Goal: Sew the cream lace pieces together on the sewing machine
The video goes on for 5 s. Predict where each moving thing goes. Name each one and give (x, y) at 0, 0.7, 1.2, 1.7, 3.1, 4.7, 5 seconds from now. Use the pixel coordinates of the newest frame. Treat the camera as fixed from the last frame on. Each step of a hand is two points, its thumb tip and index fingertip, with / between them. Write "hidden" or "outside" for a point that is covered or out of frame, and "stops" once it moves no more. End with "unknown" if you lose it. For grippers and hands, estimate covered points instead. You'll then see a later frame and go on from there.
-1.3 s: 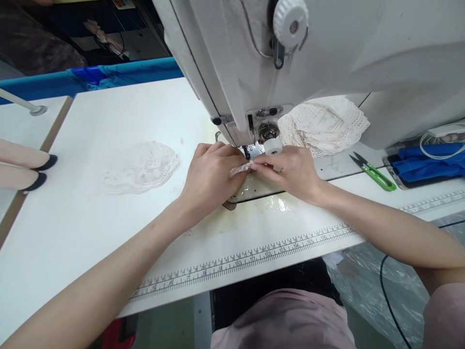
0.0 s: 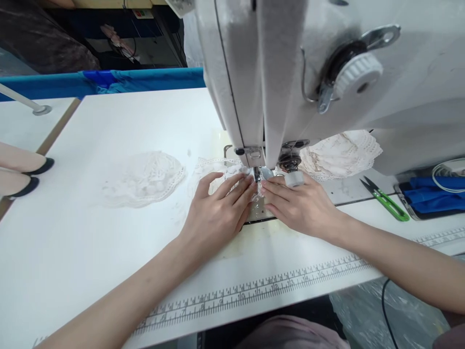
cream lace piece: (234, 174) (230, 173) (227, 167) (224, 163) (112, 187) (139, 178) (139, 178)
left hand: (250, 201)/(262, 190) (252, 207)/(265, 194) (253, 203)/(260, 189) (253, 200)/(258, 185) (56, 160)/(78, 168) (207, 245)/(228, 221) (268, 221)/(291, 210)
right hand: (268, 202)/(264, 193) (268, 200)/(264, 194) (268, 195)/(264, 188) (269, 193)/(269, 188) (113, 165)/(129, 176) (370, 157)/(355, 149) (356, 145)/(345, 149)

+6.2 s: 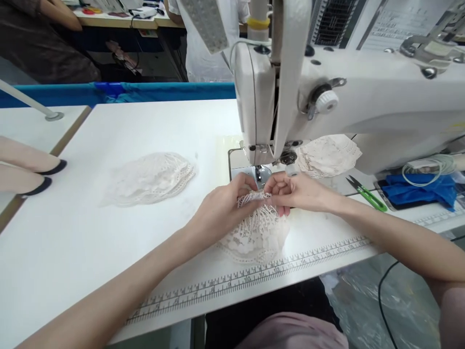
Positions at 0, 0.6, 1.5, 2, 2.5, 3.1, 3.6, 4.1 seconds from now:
cream lace piece: (256, 229) (254, 227) (256, 229) (258, 232) (262, 222) (262, 214) (261, 209) (261, 205)
left hand: (262, 203)/(256, 192) (249, 202)/(249, 204) (260, 209)/(256, 206) (257, 210)/(264, 209) (255, 202)/(257, 190) (262, 211)/(266, 197) (260, 207)/(266, 193) (259, 204)/(262, 189)
right hand: (265, 204)/(267, 201) (270, 204)/(260, 201) (270, 205)/(264, 205) (271, 217)/(276, 225) (262, 190)/(262, 193) (265, 190)/(261, 185) (269, 192)/(266, 184) (267, 190)/(267, 181)

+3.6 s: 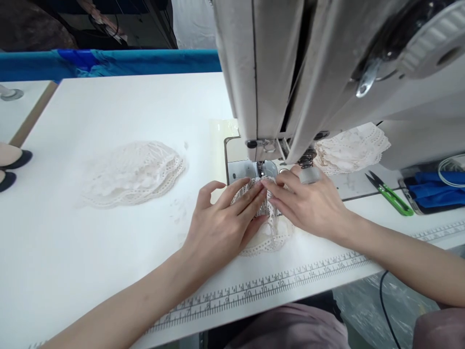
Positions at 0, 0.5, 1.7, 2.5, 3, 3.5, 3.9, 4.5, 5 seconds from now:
cream lace piece: (264, 214) (265, 208) (263, 197) (264, 178) (263, 189) (263, 187) (264, 180) stops
left hand: (263, 212)/(270, 194) (263, 207)/(266, 189) (264, 230)/(258, 216) (265, 191)/(254, 203) (261, 211)/(261, 215) (253, 213)/(270, 201) (256, 200)/(268, 187) (260, 186)/(264, 188) (259, 186)/(260, 199)
right hand: (274, 194)/(270, 182) (273, 191)/(271, 178) (281, 211)/(280, 206) (282, 183)/(275, 182) (284, 202)/(278, 208) (284, 201)/(277, 208) (283, 189)/(274, 194) (277, 177)/(272, 180) (269, 187)/(271, 188)

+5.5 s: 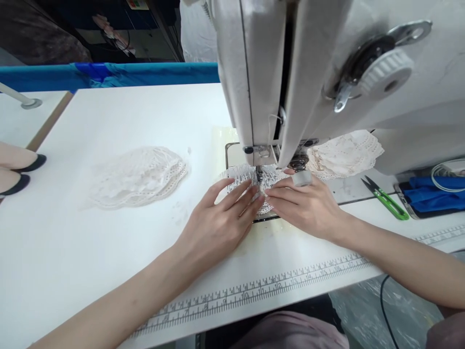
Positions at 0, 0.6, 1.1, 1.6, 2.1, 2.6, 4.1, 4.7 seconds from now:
cream lace piece: (260, 184) (259, 179) (253, 177) (248, 172) (241, 163) (238, 161) (270, 208) (270, 205)
left hand: (252, 212)/(266, 199) (250, 199)/(264, 188) (255, 210)/(266, 198) (253, 203)/(264, 192) (252, 197)/(261, 182) (254, 196)/(260, 182) (261, 211)/(267, 192) (263, 207)/(266, 190)
right hand: (275, 200)/(269, 202) (273, 189)/(269, 189) (270, 200)/(267, 190) (271, 196)/(267, 188) (269, 193)/(269, 189) (270, 191)/(270, 188) (281, 191)/(272, 185) (280, 188)/(272, 184)

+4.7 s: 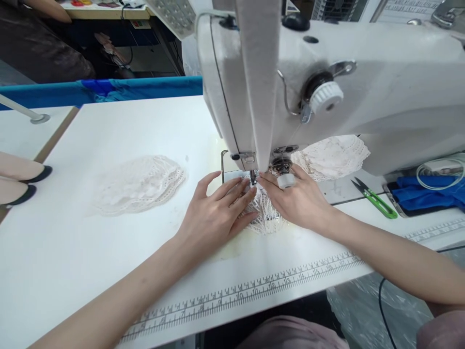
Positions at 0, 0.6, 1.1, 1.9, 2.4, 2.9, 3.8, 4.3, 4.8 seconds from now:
cream lace piece: (264, 207) (257, 195) (258, 199) (257, 196) (257, 189) (250, 182) (244, 176) (237, 167) (237, 165)
left hand: (256, 210)/(259, 193) (248, 214)/(254, 208) (249, 220)/(261, 204) (247, 211)/(256, 197) (249, 208)/(257, 194) (250, 203)/(257, 191) (252, 210)/(255, 195) (252, 202)/(255, 184) (244, 194)/(248, 177)
right hand: (273, 191)/(265, 188) (261, 222)/(261, 197) (274, 207)/(266, 213) (269, 203)/(264, 206) (268, 200)/(262, 202) (269, 194)/(262, 196) (273, 191)/(261, 192) (273, 190)/(265, 192) (280, 184)/(267, 189)

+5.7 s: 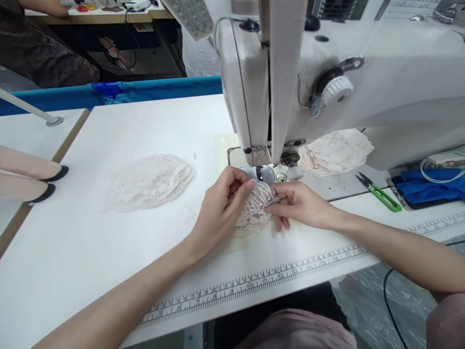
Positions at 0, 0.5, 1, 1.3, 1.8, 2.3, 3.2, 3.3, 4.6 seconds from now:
cream lace piece: (254, 203) (253, 208) (253, 214) (252, 212) (252, 213) (253, 216) (255, 229) (255, 227) (252, 192)
left hand: (252, 181)/(248, 190) (263, 201)/(258, 197) (253, 208)/(246, 217) (248, 207)/(248, 209) (247, 209)/(251, 208) (250, 210)/(255, 210) (253, 219)/(265, 218) (250, 219)/(263, 217) (259, 202)/(266, 188)
right hand: (261, 213)/(263, 211) (270, 198)/(271, 193) (269, 201)/(270, 201) (268, 203)/(265, 200) (271, 203)/(263, 204) (271, 204)/(263, 205) (276, 222)/(272, 230) (273, 216)/(270, 222) (280, 191)/(273, 189)

